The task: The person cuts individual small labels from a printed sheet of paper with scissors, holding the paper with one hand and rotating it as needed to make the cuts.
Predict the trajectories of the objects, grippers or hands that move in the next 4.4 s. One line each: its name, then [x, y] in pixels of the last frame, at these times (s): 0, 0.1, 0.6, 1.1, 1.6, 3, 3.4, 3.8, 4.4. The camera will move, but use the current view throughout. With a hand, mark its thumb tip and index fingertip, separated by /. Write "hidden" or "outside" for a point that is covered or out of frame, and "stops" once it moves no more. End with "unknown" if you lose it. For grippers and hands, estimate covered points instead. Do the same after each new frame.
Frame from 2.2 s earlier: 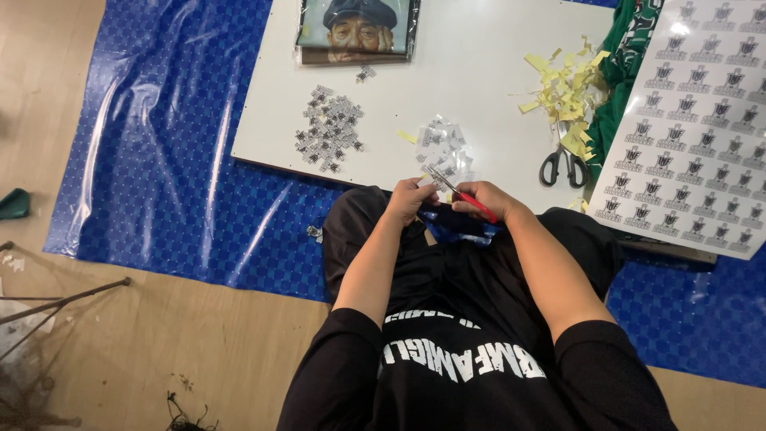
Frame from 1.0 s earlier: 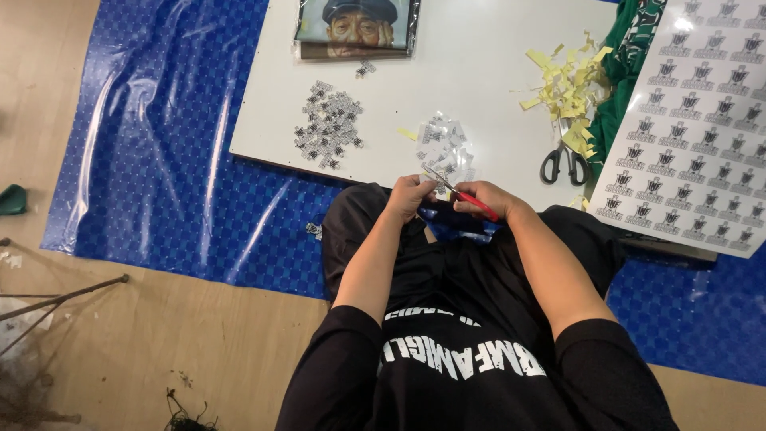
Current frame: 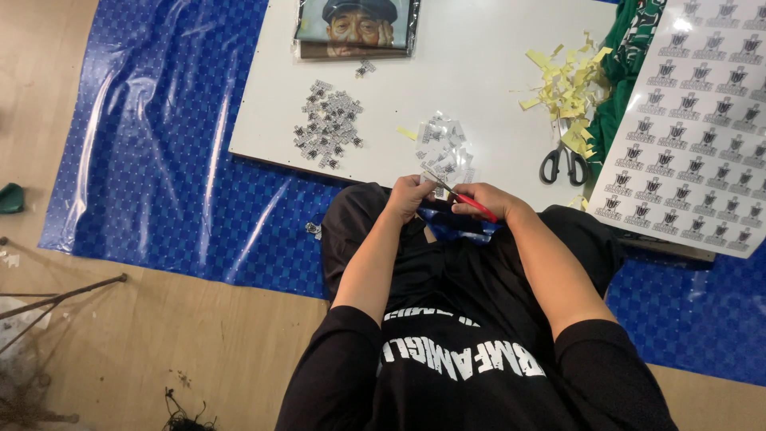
left hand: [434, 187]/[432, 188] [434, 187]/[432, 187] [438, 185]/[433, 191] [437, 186]/[432, 192] [438, 186]/[433, 191] [434, 181]/[432, 182] [441, 192]/[434, 195] [447, 194]/[435, 201] [452, 195]/[438, 204]

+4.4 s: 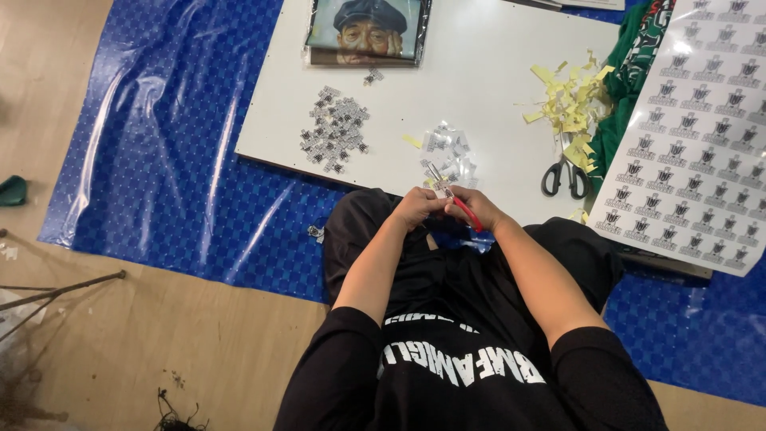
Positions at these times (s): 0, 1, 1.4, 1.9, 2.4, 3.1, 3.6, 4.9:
red-handled scissors: [455, 199] [470, 193] [470, 195] stops
left hand: [453, 202]/[439, 211] [445, 194]/[439, 198] [441, 188]/[437, 191] [438, 186]/[435, 185] stops
right hand: [442, 210]/[447, 207] [458, 207]/[461, 200] stops

